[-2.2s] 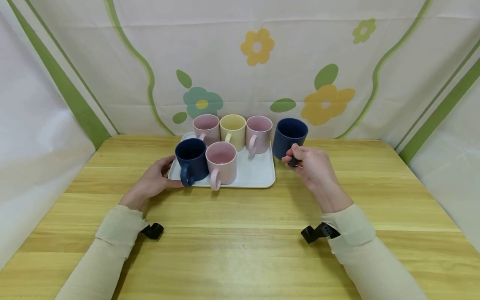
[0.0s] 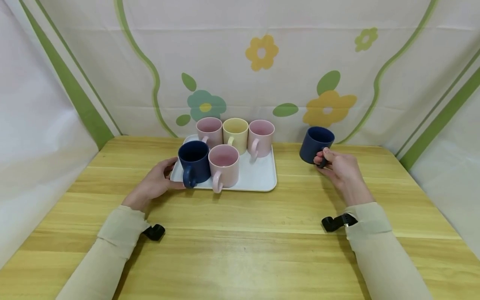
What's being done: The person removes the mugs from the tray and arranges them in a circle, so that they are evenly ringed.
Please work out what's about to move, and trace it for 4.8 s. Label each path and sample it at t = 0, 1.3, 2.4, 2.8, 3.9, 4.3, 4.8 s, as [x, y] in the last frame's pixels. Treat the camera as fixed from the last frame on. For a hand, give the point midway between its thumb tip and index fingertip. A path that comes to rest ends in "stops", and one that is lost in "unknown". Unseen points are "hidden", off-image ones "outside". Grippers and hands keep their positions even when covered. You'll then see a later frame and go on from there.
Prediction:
pink mug: [223, 165] [223, 165] [223, 165] [223, 165] [225, 164] [230, 163] [238, 163]
right hand: [323, 149] [328, 143] [259, 160] [235, 175] [218, 183] [231, 174] [239, 173]

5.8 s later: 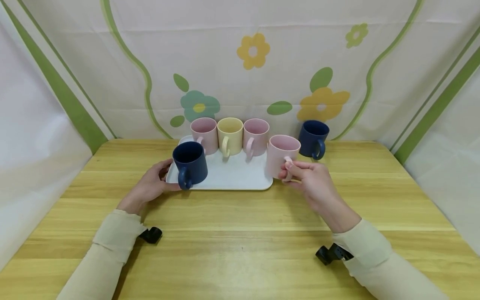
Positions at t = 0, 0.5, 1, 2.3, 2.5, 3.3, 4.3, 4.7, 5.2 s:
pink mug: [282, 156] [295, 156] [301, 155] [291, 146] stops
right hand: [283, 164] [294, 162] [297, 162] [275, 155] [276, 154] [278, 152] [241, 158] [214, 165] [190, 174]

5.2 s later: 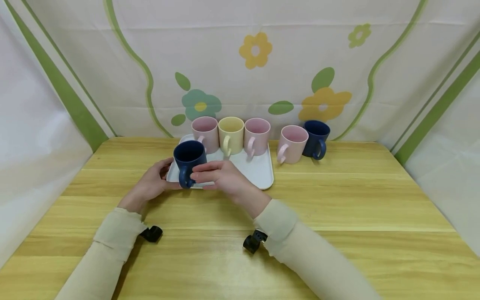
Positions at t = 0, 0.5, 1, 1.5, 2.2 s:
navy blue mug: [190, 161] [190, 160] [192, 162] [200, 165] [215, 165]
right hand: [192, 173] [179, 181] [189, 179] [206, 176] [226, 173]

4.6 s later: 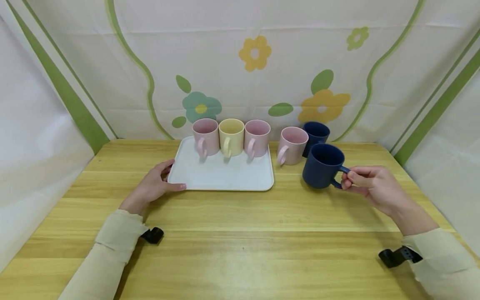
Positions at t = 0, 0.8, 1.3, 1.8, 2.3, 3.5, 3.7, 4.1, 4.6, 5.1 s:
navy blue mug: [323, 166] [342, 163] [345, 159] [345, 156] [343, 153] [340, 147] stops
right hand: [348, 177] [366, 173] [367, 167] [365, 164] [362, 159] [359, 138] [346, 132] [300, 136] [260, 145] [248, 147]

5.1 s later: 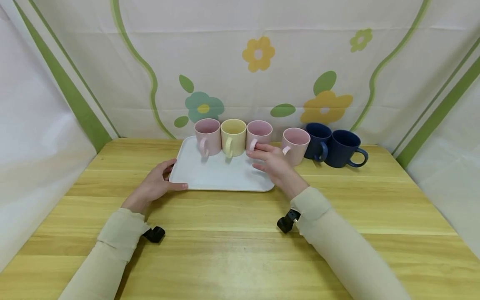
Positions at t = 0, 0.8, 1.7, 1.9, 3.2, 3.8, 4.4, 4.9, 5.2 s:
pink mug: [259, 137] [259, 143] [258, 157] [258, 158] [300, 170] [329, 171] [347, 172] [350, 173] [351, 172]
right hand: [250, 148] [254, 153] [256, 167] [260, 167] [310, 183] [341, 182] [359, 182] [364, 183] [365, 185]

